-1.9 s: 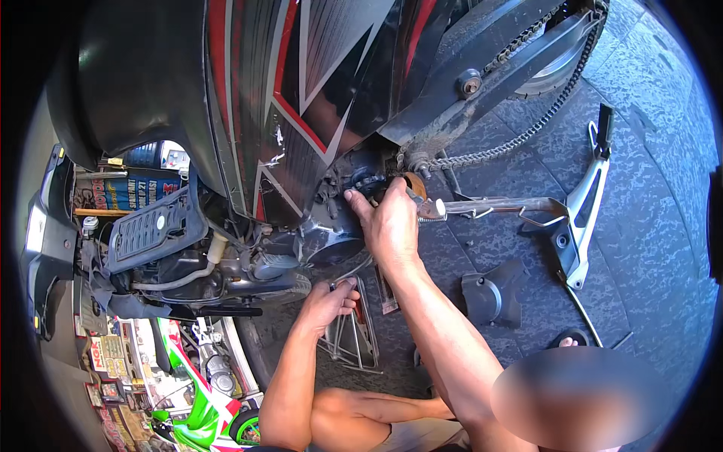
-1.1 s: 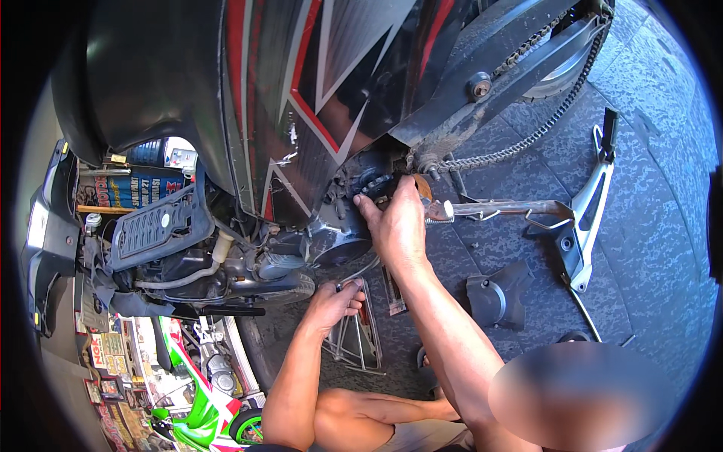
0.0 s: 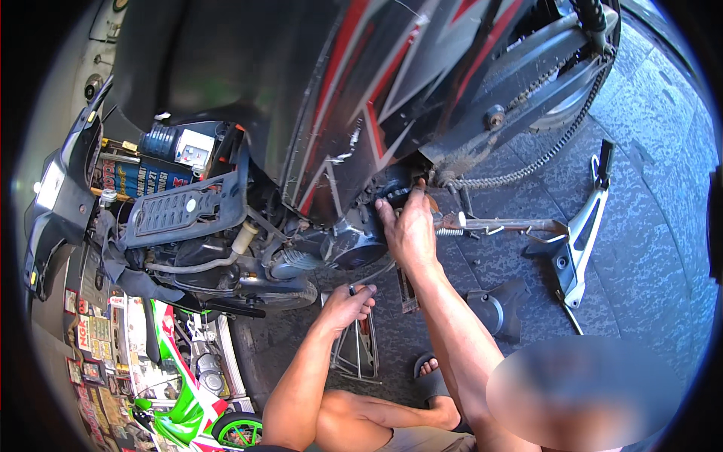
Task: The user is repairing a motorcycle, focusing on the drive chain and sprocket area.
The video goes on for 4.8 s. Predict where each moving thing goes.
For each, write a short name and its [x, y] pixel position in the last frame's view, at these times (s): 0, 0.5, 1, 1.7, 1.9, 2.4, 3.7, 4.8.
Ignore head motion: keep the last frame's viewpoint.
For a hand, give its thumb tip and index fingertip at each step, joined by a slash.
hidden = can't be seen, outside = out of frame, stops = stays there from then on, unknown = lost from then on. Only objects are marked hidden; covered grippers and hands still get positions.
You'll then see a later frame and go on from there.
left hand: [370, 286]/[371, 293] [353, 287]/[341, 280] [394, 203]/[381, 193] [380, 195]/[371, 189] [382, 194]/[373, 190] [387, 192]/[373, 189] [388, 201]/[373, 192] [385, 193]/[375, 189]
right hand: [382, 201]/[422, 183] [411, 201]/[421, 198] [413, 228]/[417, 201] [402, 240]/[403, 199] [403, 240]/[403, 198] [396, 242]/[405, 198] [401, 238]/[407, 198] [400, 241]/[410, 197]

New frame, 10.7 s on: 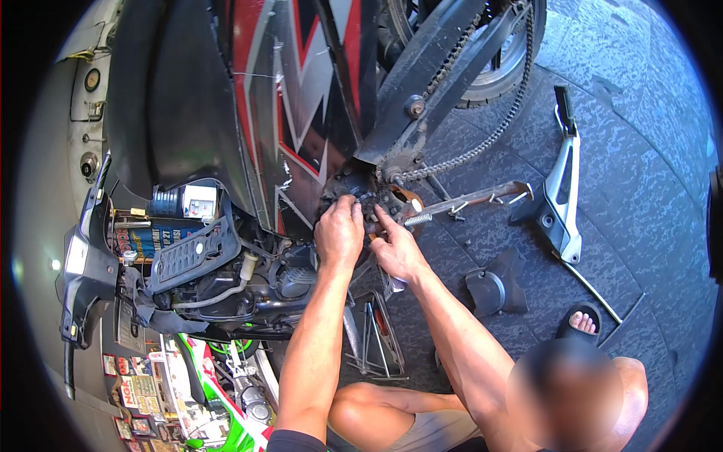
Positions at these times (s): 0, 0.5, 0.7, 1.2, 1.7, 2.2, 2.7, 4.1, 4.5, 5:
small metal drive sprocket: [365, 201] [362, 234] [325, 271] [316, 319] [319, 325] [325, 316] [327, 316] [289, 335] stops
left hand: [357, 205]/[351, 199] [355, 242]/[348, 238] [318, 280]/[314, 281] [305, 329]/[304, 327] [310, 334]/[309, 333] [313, 322]/[317, 324] [317, 320]/[321, 319] [291, 354]/[269, 352] [286, 352]/[265, 351] [285, 352]/[264, 348]
right hand: [378, 242]/[378, 208] [387, 240]/[383, 226] [378, 232]/[385, 217] [377, 200]/[387, 190] [379, 196]/[386, 190] [383, 199]/[389, 188] [380, 197]/[386, 187] [308, 330]/[300, 319] [307, 343]/[299, 327] [307, 349]/[301, 330]

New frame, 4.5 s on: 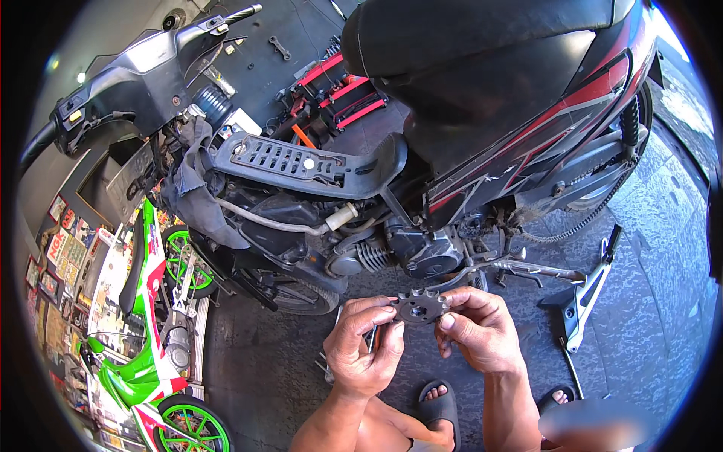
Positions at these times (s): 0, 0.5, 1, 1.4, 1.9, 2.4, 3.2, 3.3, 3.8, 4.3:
small metal drive sprocket: [419, 308] [414, 309] [419, 306] [419, 308] [416, 305] [396, 308] [384, 316] [383, 318] [397, 335] [484, 361]
left hand: [399, 323]/[389, 311] [394, 322]/[383, 309] [397, 325]/[389, 312] [396, 323]/[388, 315] [395, 325]/[381, 308] [382, 307]/[376, 285] [354, 328]/[389, 283] [351, 327]/[388, 283] [363, 323]/[405, 290] [440, 324]/[454, 322]
right hand: [443, 319]/[435, 301] [438, 325]/[428, 306] [443, 316]/[433, 301] [440, 317]/[432, 301] [435, 312]/[427, 299] [417, 322]/[416, 306] [392, 338]/[409, 324] [390, 340]/[413, 320] [396, 351]/[422, 304] [447, 363]/[478, 321]

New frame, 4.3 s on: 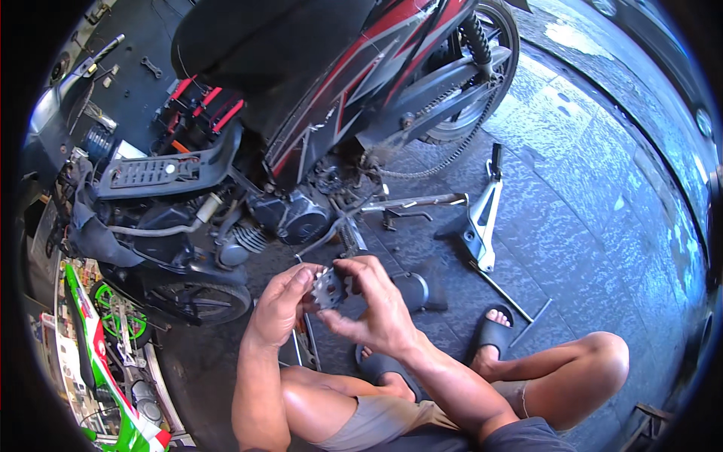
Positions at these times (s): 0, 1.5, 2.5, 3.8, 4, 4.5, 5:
small metal drive sprocket: [330, 288] [476, 287] stops
left hand: [302, 272]/[323, 269] [393, 340]/[390, 314] [399, 352]/[395, 320] stops
right hand: [332, 310]/[343, 261] [414, 339]/[419, 335] stops

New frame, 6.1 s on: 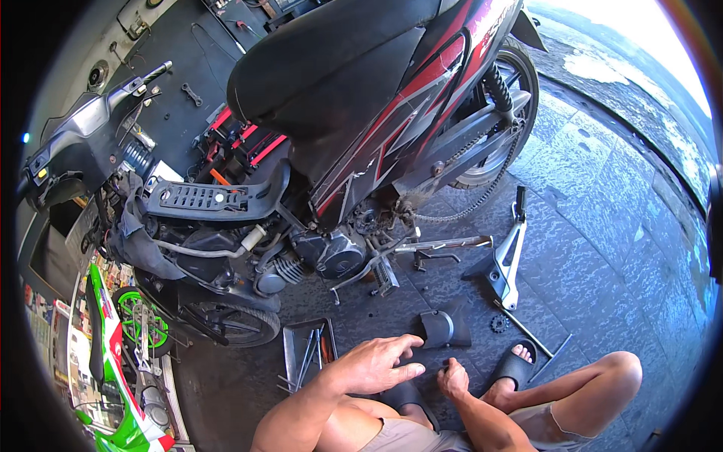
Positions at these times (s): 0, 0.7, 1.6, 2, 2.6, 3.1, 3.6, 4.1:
left hand: [420, 370]/[415, 343] [422, 370]/[418, 343] [420, 368]/[414, 343] [419, 369]/[414, 343] [412, 364]/[406, 335] [365, 324]/[357, 310] [337, 295]/[340, 292] [319, 288]/[329, 287]

